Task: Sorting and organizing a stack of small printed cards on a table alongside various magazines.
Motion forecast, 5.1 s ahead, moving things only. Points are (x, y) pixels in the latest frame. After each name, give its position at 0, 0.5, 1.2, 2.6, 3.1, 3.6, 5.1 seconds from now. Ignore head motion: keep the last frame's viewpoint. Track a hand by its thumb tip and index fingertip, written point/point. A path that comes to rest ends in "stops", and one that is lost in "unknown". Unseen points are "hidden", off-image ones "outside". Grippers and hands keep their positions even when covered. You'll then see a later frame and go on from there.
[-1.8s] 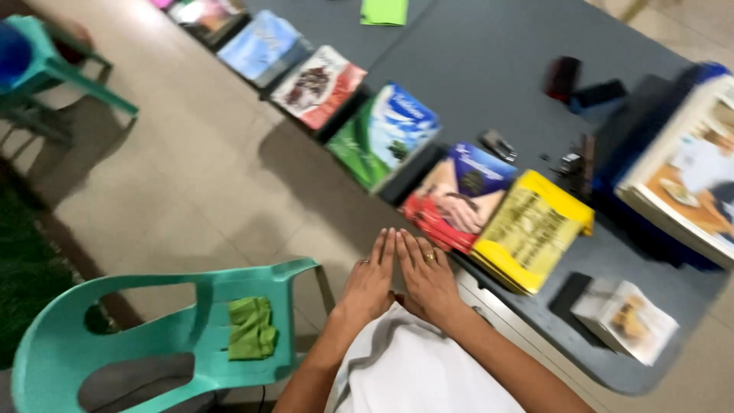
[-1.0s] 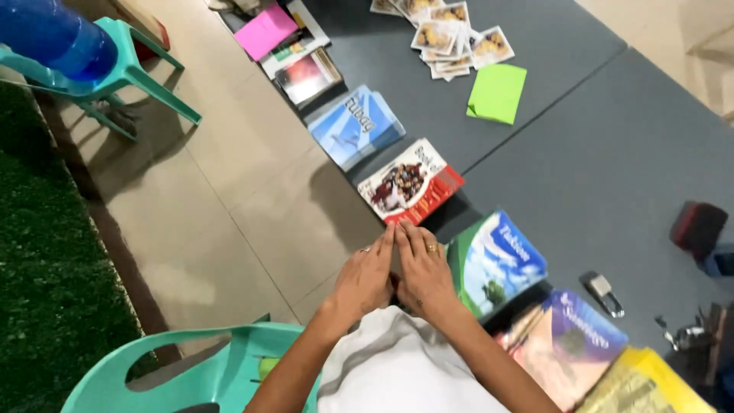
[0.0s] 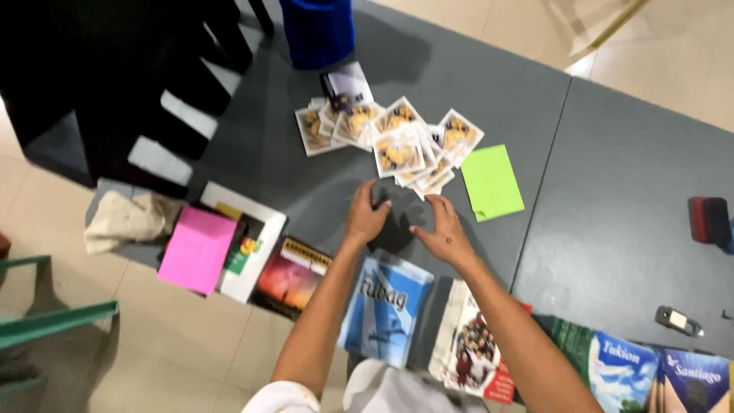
small white-bordered card with yellow picture: (398, 153) (409, 152) (449, 180) outside outside outside outside
left hand: (390, 204)/(375, 179) (398, 170)/(387, 170) (426, 190)/(411, 191) outside outside outside outside
right hand: (412, 230)/(428, 196) (412, 191)/(434, 166) (446, 211)/(480, 188) outside outside outside outside

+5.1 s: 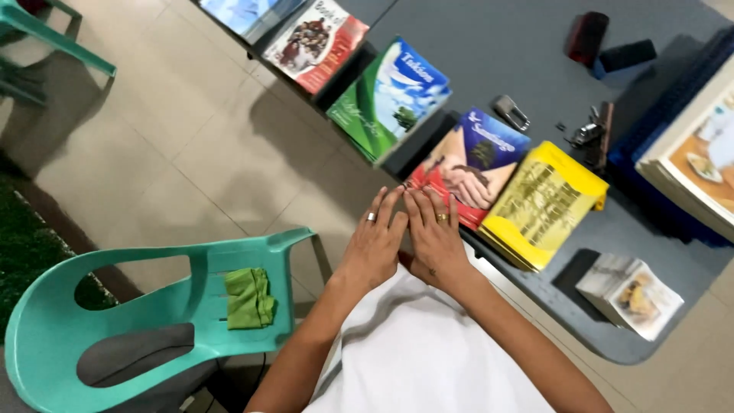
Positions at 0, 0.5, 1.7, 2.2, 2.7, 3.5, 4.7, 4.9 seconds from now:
small white-bordered card with yellow picture: hidden hidden outside outside (365, 49) (518, 315) (613, 286) (621, 295)
left hand: (386, 243)/(402, 215) (327, 169)/(324, 138) (308, 17)/outside outside (348, 28)/(375, 10) (479, 307)/(518, 302) (593, 303)/(650, 273) (583, 302)/(632, 271)
right hand: (399, 256)/(408, 193) (339, 170)/(323, 120) outside outside (372, 71)/(405, 55) (477, 318)/(578, 334) (586, 316)/(648, 279) (627, 320)/(643, 294)

